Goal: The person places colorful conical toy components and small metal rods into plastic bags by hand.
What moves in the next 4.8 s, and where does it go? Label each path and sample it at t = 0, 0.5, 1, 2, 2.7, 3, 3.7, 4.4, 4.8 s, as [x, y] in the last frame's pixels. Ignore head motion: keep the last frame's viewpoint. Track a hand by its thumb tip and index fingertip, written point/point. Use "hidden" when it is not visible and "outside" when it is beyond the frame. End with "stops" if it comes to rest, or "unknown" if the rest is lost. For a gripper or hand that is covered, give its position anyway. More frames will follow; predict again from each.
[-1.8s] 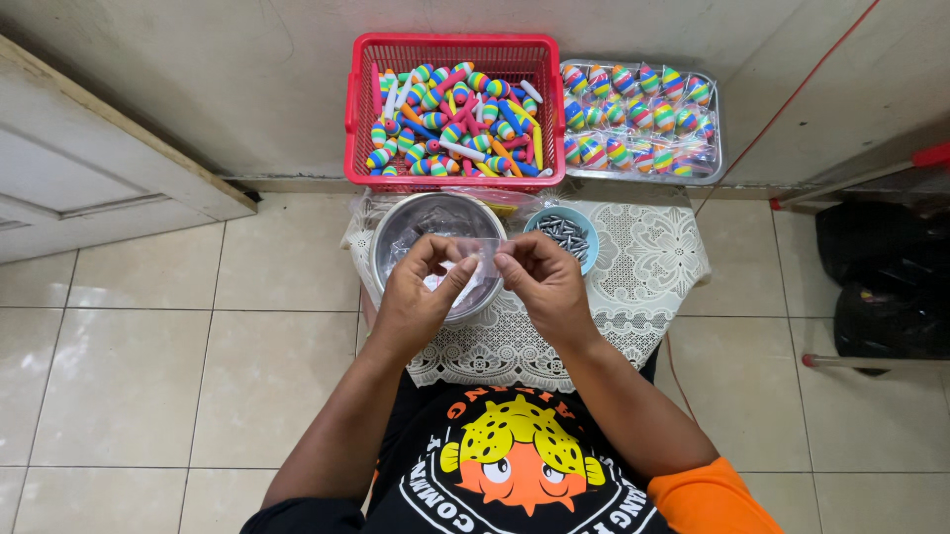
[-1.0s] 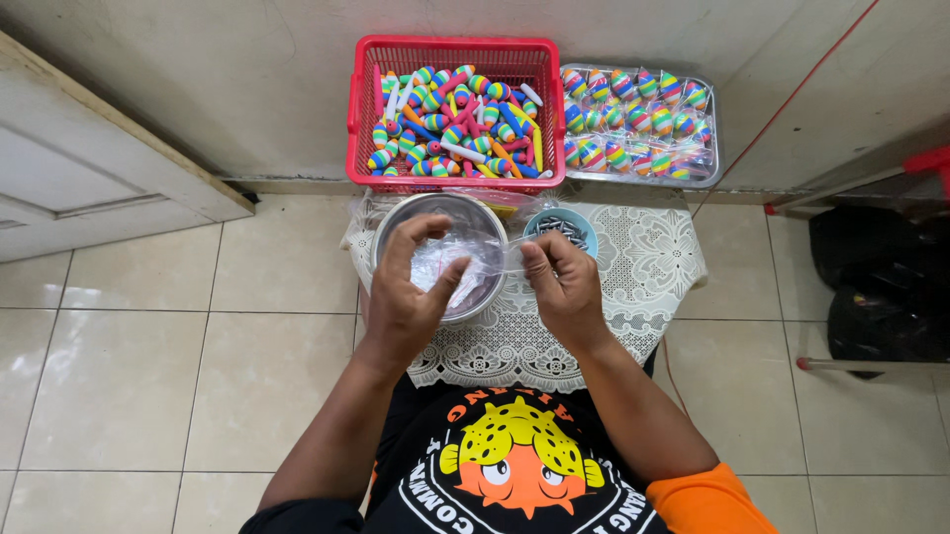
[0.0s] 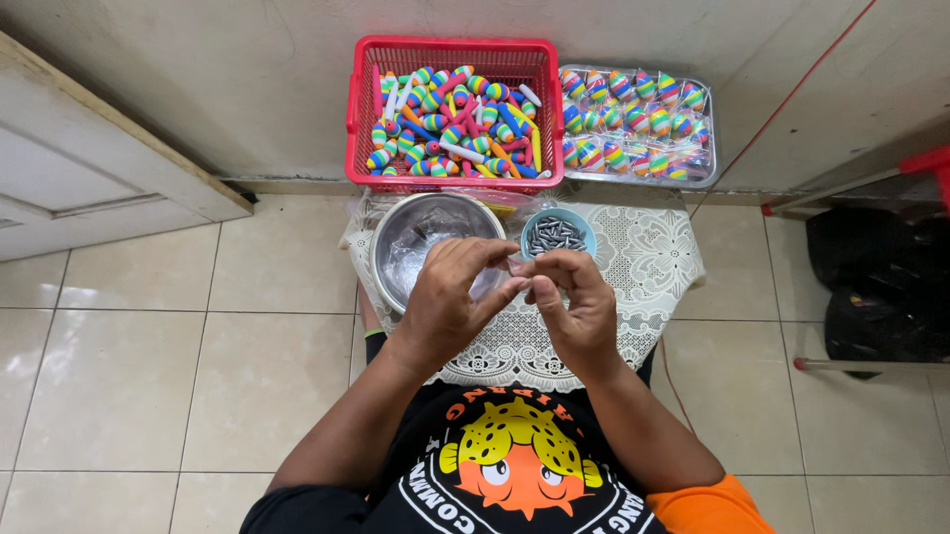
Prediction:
small clear plastic bag: [514, 268] [512, 268] [509, 293] [515, 260] [517, 268] [514, 280] [527, 279] [513, 264] [505, 264]
left hand: [525, 280]/[519, 244] [507, 266]/[507, 264] [507, 280]/[501, 292] [496, 252]/[494, 250] [534, 282]/[536, 231] [540, 291]/[546, 251] [547, 291]/[554, 255] [531, 281]/[536, 240] [530, 278]/[528, 243]
right hand: [538, 279]/[535, 262] [526, 277]/[527, 261] [528, 309]/[525, 294] [548, 276]/[543, 249] [532, 283]/[523, 256] [531, 291]/[521, 275] [540, 306]/[529, 277] [538, 281]/[521, 273] [529, 279]/[510, 267]

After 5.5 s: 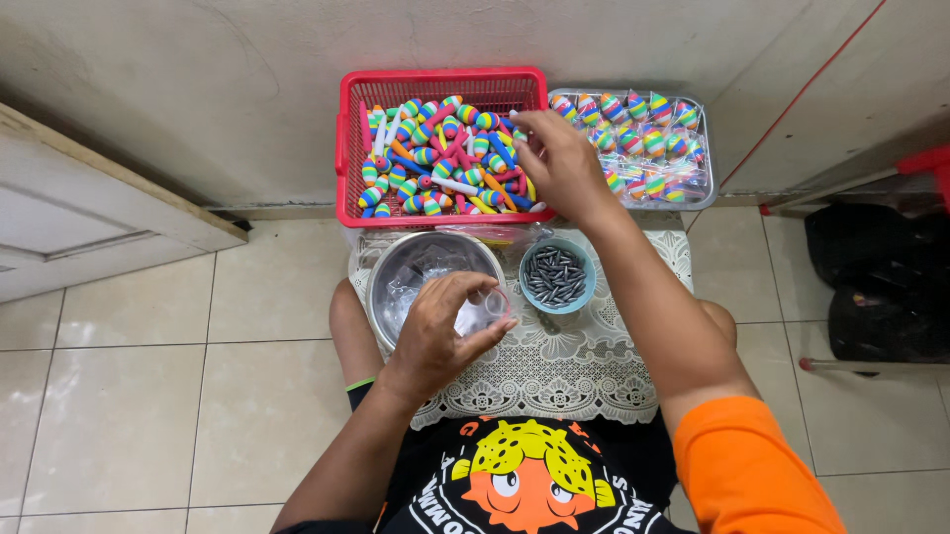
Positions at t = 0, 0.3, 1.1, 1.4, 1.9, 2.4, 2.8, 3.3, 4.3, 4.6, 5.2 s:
small clear plastic bag: [487, 309] [467, 301] [465, 294] [499, 288] [509, 293] [514, 297] [505, 294] [501, 300] [506, 311] [506, 308] [519, 333]
rainbow-striped conical toy piece: [488, 122] [486, 119] [520, 135] [547, 258] [528, 291] [511, 301] [499, 296] [488, 301] [492, 314] [492, 308] [518, 343]
left hand: [512, 320]/[495, 281] [496, 317]/[476, 280] [501, 301]/[470, 262] [527, 298]/[503, 258] [542, 310]/[527, 269] [544, 315]/[521, 257] [528, 307]/[502, 262] [527, 310]/[497, 261] [480, 289]/[482, 286] [511, 308]/[500, 278] [527, 316]/[522, 285]
right hand: [519, 141]/[510, 121] [502, 120]/[476, 111] [509, 154]/[519, 125] [546, 275]/[563, 238] [538, 303]/[543, 279] [544, 298]/[535, 296] [541, 310]/[530, 311] [543, 312]/[534, 319] [537, 317]/[533, 321] stops

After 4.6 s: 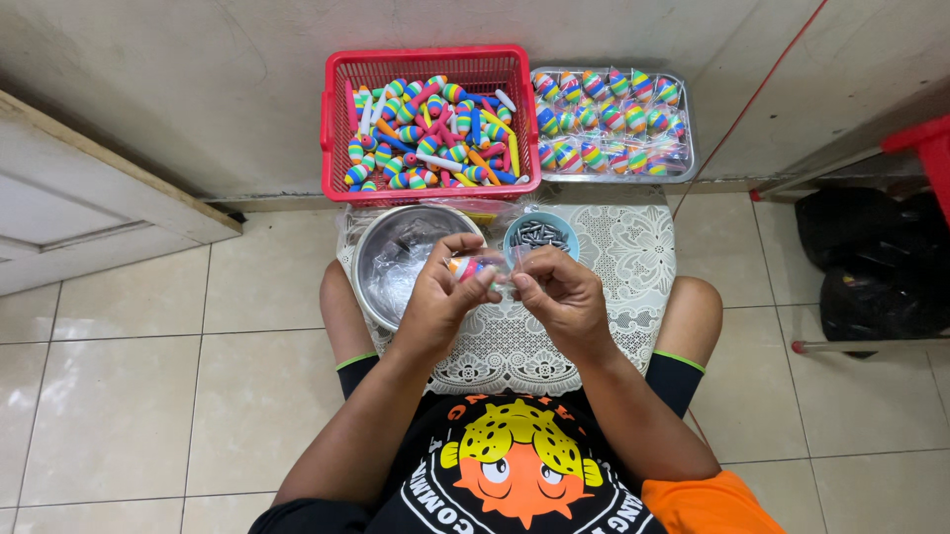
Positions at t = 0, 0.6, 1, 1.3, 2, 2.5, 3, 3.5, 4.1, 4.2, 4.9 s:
small clear plastic bag: [487, 270] [498, 291] [504, 282] [514, 279] [500, 285] [503, 292] [498, 292] [490, 285] [497, 286] [517, 284] [581, 226]
rainbow-striped conical toy piece: [472, 270] [496, 300] [501, 291] [511, 291] [498, 295] [503, 302] [496, 304] [487, 290] [491, 293] [515, 290] [577, 223]
left hand: [490, 269]/[482, 244] [504, 272]/[500, 242] [509, 261]/[510, 261] [526, 285]/[521, 264] [504, 273]/[503, 273] [506, 274]/[503, 276] [501, 275]/[499, 279] [480, 267]/[479, 272] [491, 272]/[490, 273] [506, 275]/[504, 273] [486, 267]/[487, 256]
right hand: [516, 276]/[515, 282] [515, 282]/[513, 287] [511, 278]/[513, 267] [526, 270]/[527, 265] [505, 279]/[507, 272] [508, 283]/[510, 282] [509, 288]/[510, 285] [511, 289]/[511, 290] [512, 294]/[518, 274] [500, 300]/[499, 278] [596, 228]/[600, 228]

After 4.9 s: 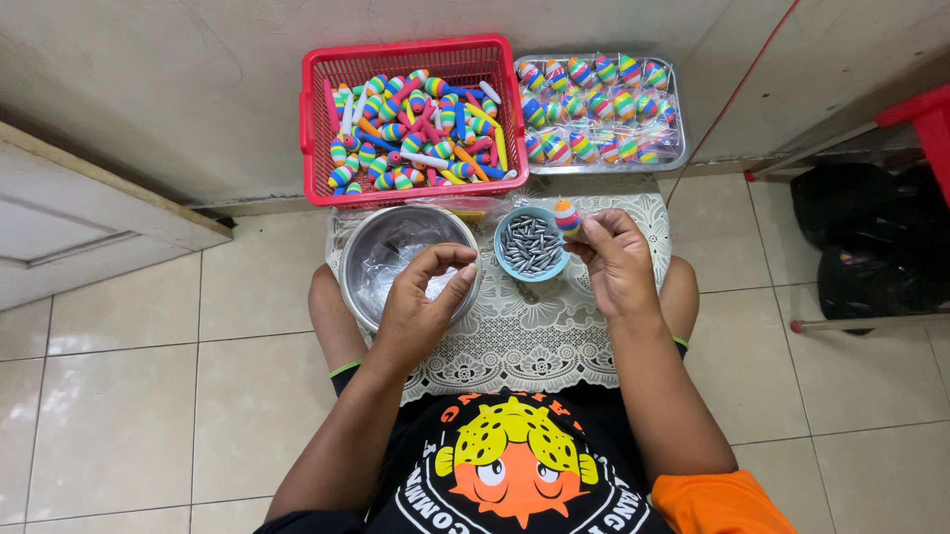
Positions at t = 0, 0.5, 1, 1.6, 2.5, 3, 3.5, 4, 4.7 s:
small clear plastic bag: [572, 221] [613, 176] [613, 138] [611, 145] [606, 143] stops
rainbow-striped conical toy piece: [567, 218] [607, 176] [607, 141] [610, 143] [604, 141] stops
left hand: [474, 270]/[475, 257] [467, 271]/[469, 258] [463, 274]/[464, 261] [463, 271]/[464, 258] [460, 270]/[464, 259] [459, 271]/[462, 259] [423, 252]/[424, 240] [409, 259]/[411, 245] [391, 264]/[386, 254]
right hand: [587, 222]/[591, 222] [625, 187]/[633, 186] [616, 141]/[615, 142] [585, 175]/[604, 157] [609, 142]/[613, 143] [605, 152]/[599, 134] [615, 134]/[612, 124] [593, 106]/[586, 92] [598, 118]/[596, 116]

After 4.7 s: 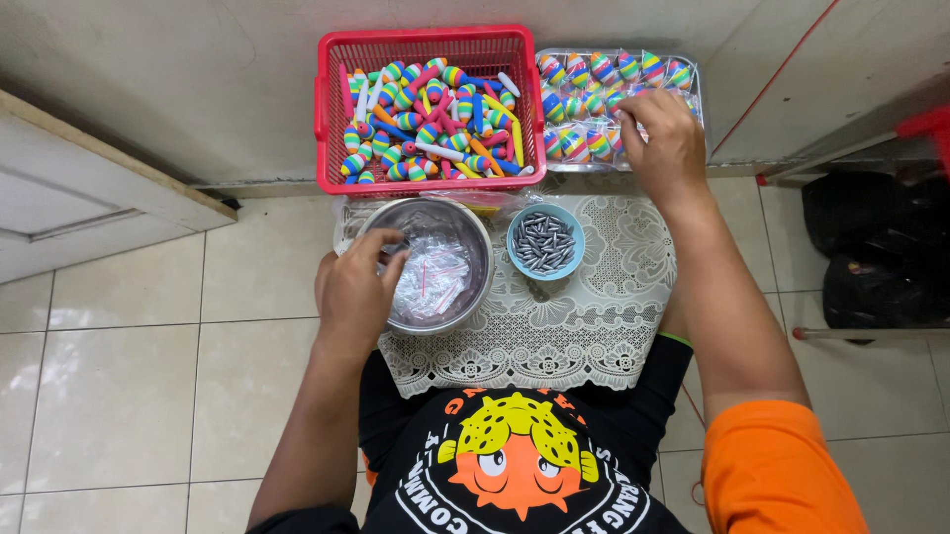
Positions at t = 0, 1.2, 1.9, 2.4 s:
small clear plastic bag: hidden [428, 256] [401, 258] [475, 299]
left hand: [404, 255]/[400, 244] [432, 257]/[433, 256] [426, 251]/[409, 260] [480, 306]/[475, 296]
right hand: [623, 113]/[620, 111] [563, 311]/[558, 306] [568, 308]/[560, 304] [500, 318]/[504, 289]

